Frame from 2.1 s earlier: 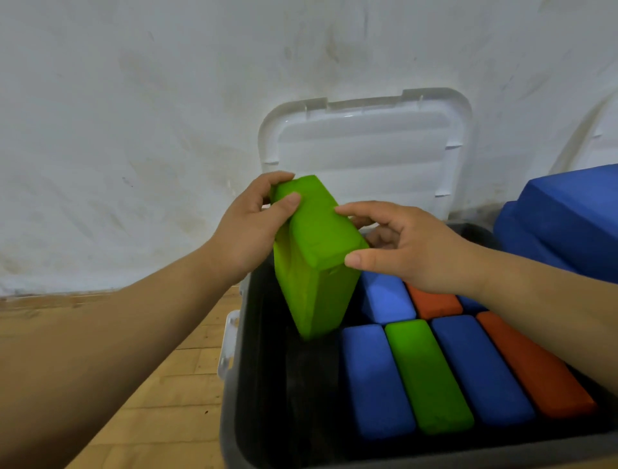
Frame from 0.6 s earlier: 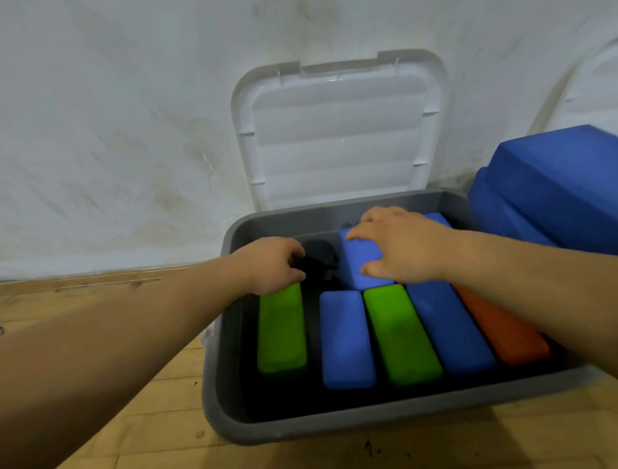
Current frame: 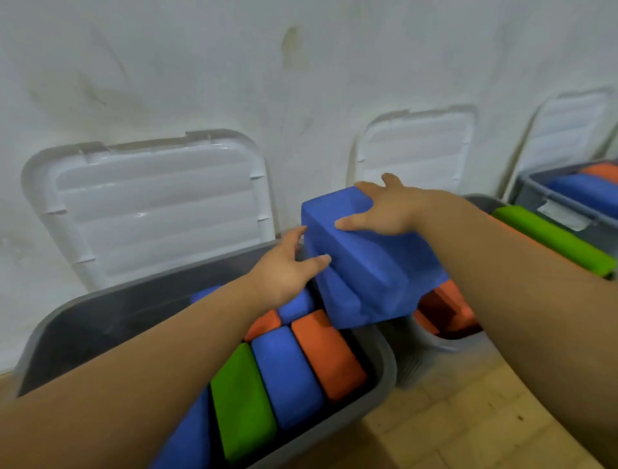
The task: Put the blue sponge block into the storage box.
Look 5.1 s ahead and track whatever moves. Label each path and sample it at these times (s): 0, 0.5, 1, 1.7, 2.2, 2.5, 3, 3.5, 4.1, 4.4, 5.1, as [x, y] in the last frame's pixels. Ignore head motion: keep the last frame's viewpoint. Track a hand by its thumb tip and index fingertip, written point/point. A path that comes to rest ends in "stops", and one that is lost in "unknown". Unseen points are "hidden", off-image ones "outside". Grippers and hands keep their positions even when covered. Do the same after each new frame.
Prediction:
green sponge block: hidden hidden [98, 433] [98, 433] [95, 448] [102, 448] [115, 459] [113, 458] [111, 465] stops
blue sponge block: [367, 242] [328, 211] [86, 248] [64, 291] [81, 300] [93, 315] [115, 318] [158, 337] [165, 338] stops
blue sponge block: [352, 305] [352, 305] [352, 305] [352, 305] [352, 305] [352, 305] [352, 305] [352, 305] [352, 305] [350, 271] [235, 253]
left hand: [326, 256]/[310, 226] [303, 213]/[276, 179] [56, 203]/[85, 195] [70, 268]/[51, 227] [133, 385]/[128, 352] [142, 393]/[140, 354] [155, 407]/[142, 367] [147, 414]/[142, 386] [266, 326]/[249, 285] [318, 325]/[297, 279] [216, 253]/[206, 227]
right hand: [336, 224]/[358, 183] [323, 186]/[336, 151] [134, 292]/[141, 202] [90, 300]/[102, 229] [109, 325]/[118, 240] [103, 324]/[120, 250] [96, 308]/[120, 261] [159, 341]/[164, 311] [271, 268]/[284, 225] [307, 261]/[323, 227] [238, 251]/[241, 198]

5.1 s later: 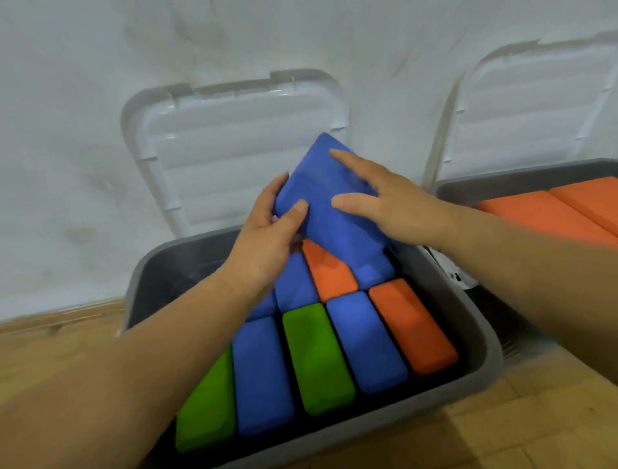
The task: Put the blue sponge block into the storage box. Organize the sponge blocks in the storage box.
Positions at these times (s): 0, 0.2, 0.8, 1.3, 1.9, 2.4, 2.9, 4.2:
blue sponge block: [333, 203] [217, 196] [110, 237] [154, 258] [206, 290] [209, 291] [215, 280] [215, 280]
left hand: [303, 206]/[291, 177] [212, 166]/[179, 131] [106, 196]/[94, 157] [135, 215]/[123, 180] [204, 279]/[198, 261] [208, 284]/[200, 272] [337, 258]/[316, 228] outside/[600, 196]
right hand: [328, 204]/[332, 146] [244, 231]/[250, 133] [155, 227]/[141, 168] [184, 238]/[171, 190] [253, 294]/[254, 262] [248, 294]/[249, 262] [391, 249]/[392, 210] outside

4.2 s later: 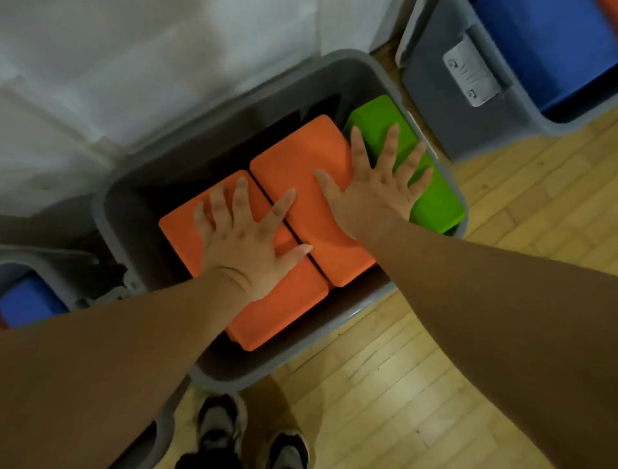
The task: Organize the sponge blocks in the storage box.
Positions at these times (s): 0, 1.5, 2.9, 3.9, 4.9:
green sponge block: [406, 164] [229, 216] [232, 187] [244, 221] [252, 276]
green sponge block: hidden [389, 152] [376, 190] [398, 194] [413, 207]
left hand: [310, 243]/[287, 183] [242, 233]/[131, 195] [289, 204]/[214, 149] [292, 204]/[220, 154] [270, 189]/[212, 154]
right hand: [320, 171]/[359, 130] [269, 214]/[253, 160] [313, 144]/[316, 140] [407, 236]/[399, 194] [324, 221]/[327, 170]

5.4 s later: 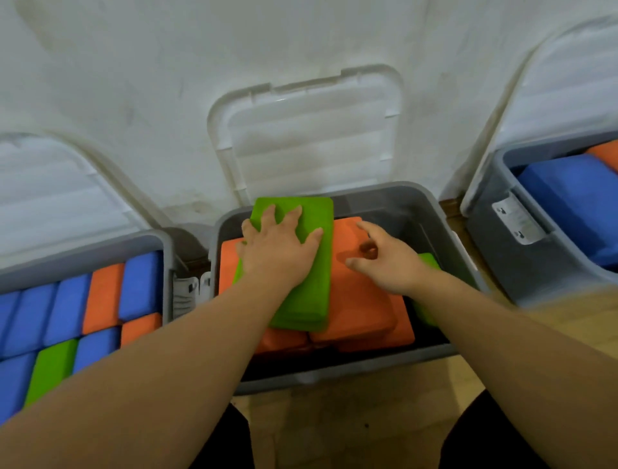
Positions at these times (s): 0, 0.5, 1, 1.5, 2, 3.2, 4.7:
green sponge block: [288, 261] [290, 259] [295, 267] [404, 208] [408, 230] [423, 203] [392, 223]
left hand: [319, 228]/[295, 206] [309, 226]/[291, 207] [298, 244]/[266, 219] [350, 291]/[330, 251] [350, 290]/[329, 249] [352, 263]/[328, 235] [348, 264]/[324, 238]
right hand: [343, 260]/[355, 220] [316, 293]/[329, 234] [332, 291]/[338, 240] [418, 242]/[429, 181] [419, 253]/[428, 194] [419, 199]/[425, 152] [373, 239]/[386, 212]

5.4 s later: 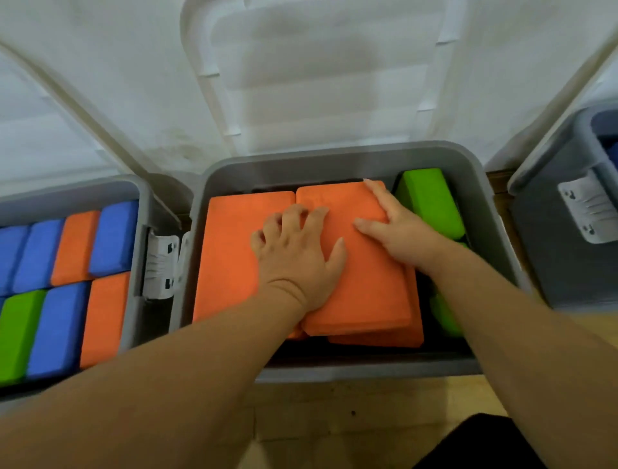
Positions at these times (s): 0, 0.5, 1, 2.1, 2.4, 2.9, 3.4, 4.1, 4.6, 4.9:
orange sponge block: [355, 259] [349, 272] [317, 273] [104, 273] [99, 276] [107, 317] stops
orange sponge block: [241, 261] [241, 261] [241, 261] [259, 272] [242, 261] [58, 180] [96, 224] [81, 234] [78, 287] [78, 287]
orange sponge block: hidden hidden hidden [215, 371] [215, 371] [215, 371] [218, 313] [111, 224] outside outside
orange sponge block: hidden hidden hidden hidden hidden hidden hidden [194, 349] [194, 349] [235, 310]
left hand: [340, 240]/[321, 209] [323, 245]/[315, 211] [256, 284]/[246, 225] [132, 250]/[118, 202] [148, 256]/[146, 213] outside [83, 231]/[120, 180] [110, 206]/[95, 144] outside/[46, 165] [44, 203]/[51, 150]
right hand: [354, 221]/[364, 179] [350, 246]/[376, 201] [341, 227]/[331, 163] [234, 244]/[295, 198] [236, 255]/[252, 190] [108, 156]/[107, 79] [242, 277]/[281, 244] [215, 151]/[211, 87] [180, 156]/[185, 121] [247, 285]/[298, 250]

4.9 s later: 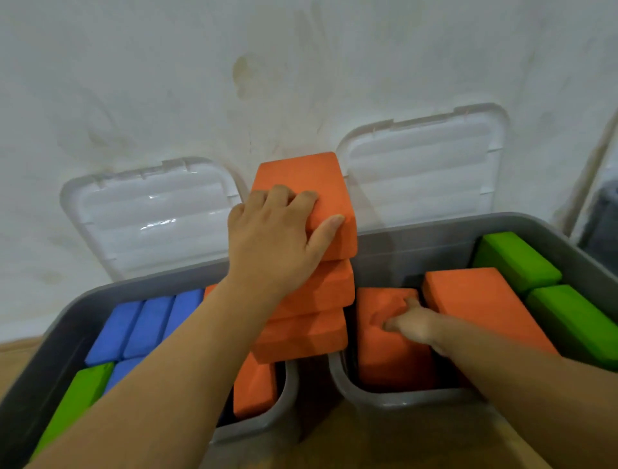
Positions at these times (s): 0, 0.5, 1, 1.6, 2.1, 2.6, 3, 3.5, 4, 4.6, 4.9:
orange sponge block: [304, 208] [304, 210] [292, 211] [292, 211] [292, 211] [292, 211] [292, 211] [292, 211] [292, 211] [292, 211] [304, 207]
orange sponge block: [392, 337] [381, 319] [478, 238] [536, 261] stops
orange sponge block: hidden [402, 374] [402, 374] [410, 347] [408, 349] [409, 342] [414, 328] [429, 307] [454, 259] [417, 236] [392, 268]
left hand: [333, 213]/[307, 199] [336, 212]/[307, 198] [476, 268]/[461, 223] [425, 337]/[372, 316] [416, 358]/[387, 354] [423, 366]/[374, 324] [420, 363]/[396, 322] [426, 315]/[417, 293] [453, 258]/[436, 234] [412, 218]/[397, 174] [335, 241]/[324, 197]
right hand: [378, 330]/[409, 304] [385, 332]/[385, 291] [510, 237]/[494, 206] [479, 289]/[474, 246] [462, 324]/[452, 280] [462, 321]/[452, 280] [463, 322]/[452, 281] [461, 325]/[452, 273] [444, 330]/[459, 254] [398, 267]/[418, 205] [378, 270]/[393, 215]

